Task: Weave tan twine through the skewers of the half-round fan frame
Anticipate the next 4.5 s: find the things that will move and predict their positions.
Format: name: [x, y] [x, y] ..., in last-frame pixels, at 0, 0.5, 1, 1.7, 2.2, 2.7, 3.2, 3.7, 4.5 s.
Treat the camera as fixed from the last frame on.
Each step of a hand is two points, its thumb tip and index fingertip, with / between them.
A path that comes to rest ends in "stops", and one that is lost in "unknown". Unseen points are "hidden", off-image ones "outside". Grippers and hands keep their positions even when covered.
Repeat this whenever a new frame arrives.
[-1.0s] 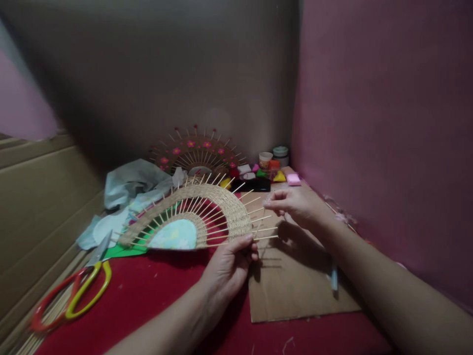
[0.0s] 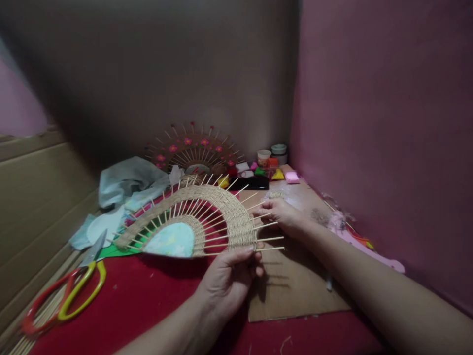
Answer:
half-round woven skewer fan with pale blue center: [192, 210] [189, 210] [189, 210] [190, 211] [188, 213] [184, 215] [187, 215] [191, 213] [190, 222]
tan twine strand: [256, 225] [258, 221] [260, 217] [259, 212] [256, 212] [254, 217] stops
left hand: [254, 251]/[256, 247] [252, 248]/[254, 241] [255, 249]/[258, 241] [257, 250]/[260, 242] [259, 253]/[262, 244] [263, 256]/[268, 245] outside [227, 240]/[232, 219] [221, 255]/[229, 217]

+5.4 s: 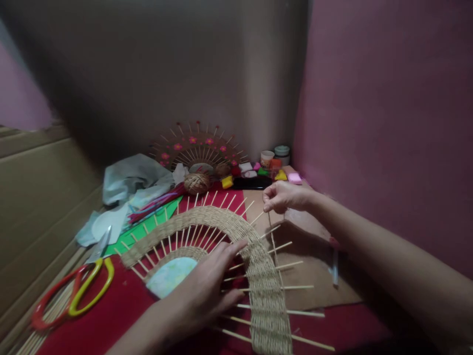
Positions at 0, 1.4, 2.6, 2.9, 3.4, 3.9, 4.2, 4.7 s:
half-round woven skewer fan with pale blue center: [202, 239] [204, 238] [206, 239] [207, 240] [209, 245] [212, 245] [213, 243] [209, 245]
tan twine strand: [271, 227] [256, 219] [254, 209] [249, 213] [247, 212] [244, 211] [241, 208] [237, 208]
left hand: [235, 289]/[247, 242] [242, 289]/[252, 250] [243, 295]/[253, 254] [244, 293]/[253, 253] [216, 250]/[221, 237] [211, 213]/[214, 205] [212, 198]/[216, 188] [209, 197]/[212, 188]
right hand: [262, 212]/[271, 207] [251, 218]/[251, 219] [241, 197]/[243, 198] [233, 218]/[234, 214] [231, 212]/[233, 208] [230, 208]/[231, 206] [227, 207]/[229, 206] [228, 203]/[227, 204]

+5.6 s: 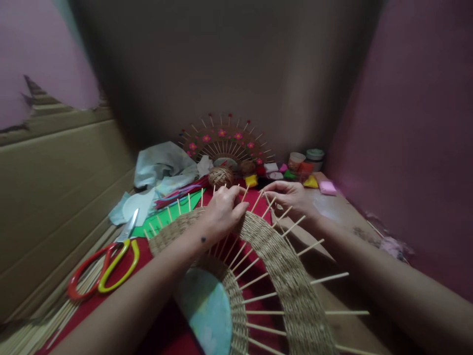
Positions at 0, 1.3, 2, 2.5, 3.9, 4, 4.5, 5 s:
half-round woven skewer fan with pale blue center: [236, 253] [239, 257] [236, 253] [236, 253] [238, 195] [239, 191] [255, 183] [260, 200]
tan twine strand: [271, 207] [257, 210] [245, 202] [245, 203] [218, 149] [211, 145] [208, 154] [218, 172]
left hand: [246, 202]/[247, 196] [247, 202]/[251, 195] [242, 200]/[251, 196] [239, 202]/[247, 199] [208, 146]/[212, 149] [200, 145]/[204, 147] [200, 160]/[204, 161] [211, 178]/[211, 181]

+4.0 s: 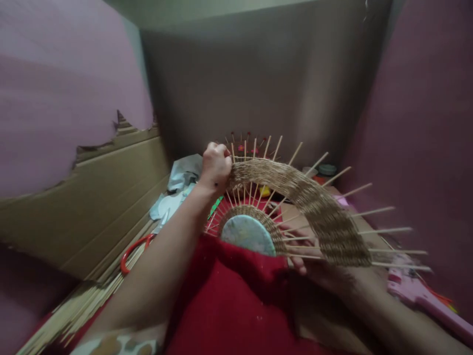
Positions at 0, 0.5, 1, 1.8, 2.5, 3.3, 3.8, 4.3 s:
half-round woven skewer fan with pale blue center: [257, 196] [270, 191] [273, 206] [270, 212] [268, 216] [270, 214] stops
tan twine strand: [236, 159] [233, 165] [241, 180] [235, 181] [228, 185] [227, 191] [229, 193] [230, 195]
left hand: [227, 158]/[230, 160] [226, 170]/[229, 171] [235, 185]/[235, 186] [219, 183]/[223, 187] [218, 189]/[219, 188] [217, 195]/[223, 188] unknown
right hand: [298, 251]/[285, 229] [308, 223]/[294, 212] [304, 229]/[296, 215] [306, 230]/[295, 216] [303, 232]/[294, 217] [306, 228]/[295, 218] [312, 230]/[300, 219] [298, 246]/[287, 236]

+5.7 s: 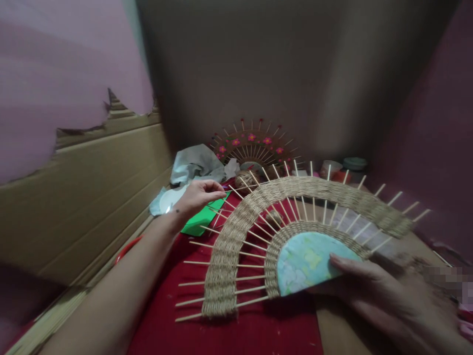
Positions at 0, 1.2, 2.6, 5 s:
half-round woven skewer fan with pale blue center: [302, 209] [308, 202] [316, 199] [315, 198]
tan twine strand: [231, 191] [228, 198] [232, 203] [234, 209]
left hand: [227, 195]/[224, 195] [219, 202]/[222, 200] [230, 211]/[229, 211] [235, 219]/[244, 207]
right hand: [328, 255]/[318, 244] [333, 252]/[323, 230] [341, 246]/[332, 229] [343, 238]/[341, 222]

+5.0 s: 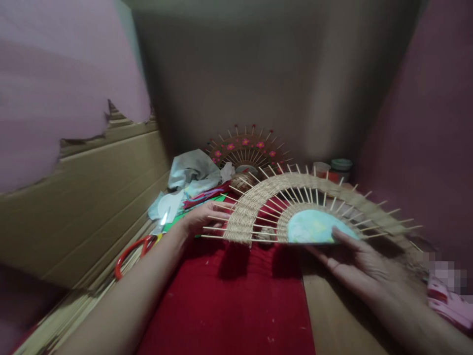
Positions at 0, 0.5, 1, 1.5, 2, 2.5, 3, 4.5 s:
half-round woven skewer fan with pale blue center: [305, 196] [306, 205] [298, 203] [295, 197] [297, 193] [299, 190] [304, 185] [302, 196]
tan twine strand: [231, 210] [232, 222] [229, 228] [229, 221] [227, 218] [228, 217] [233, 236] [231, 237]
left hand: [231, 219]/[240, 208] [244, 230]/[254, 215] [238, 235]/[246, 221] [226, 223]/[230, 228] [221, 229]/[224, 229] [220, 234]/[231, 224] [233, 245]/[232, 253] [238, 242]/[239, 236]
right hand: [329, 231]/[328, 217] [295, 234]/[293, 230] [261, 235]/[261, 214] [265, 227]/[266, 205] [262, 223]/[264, 203] [263, 221]/[263, 201] [266, 218]/[267, 199] [265, 227]/[264, 212]

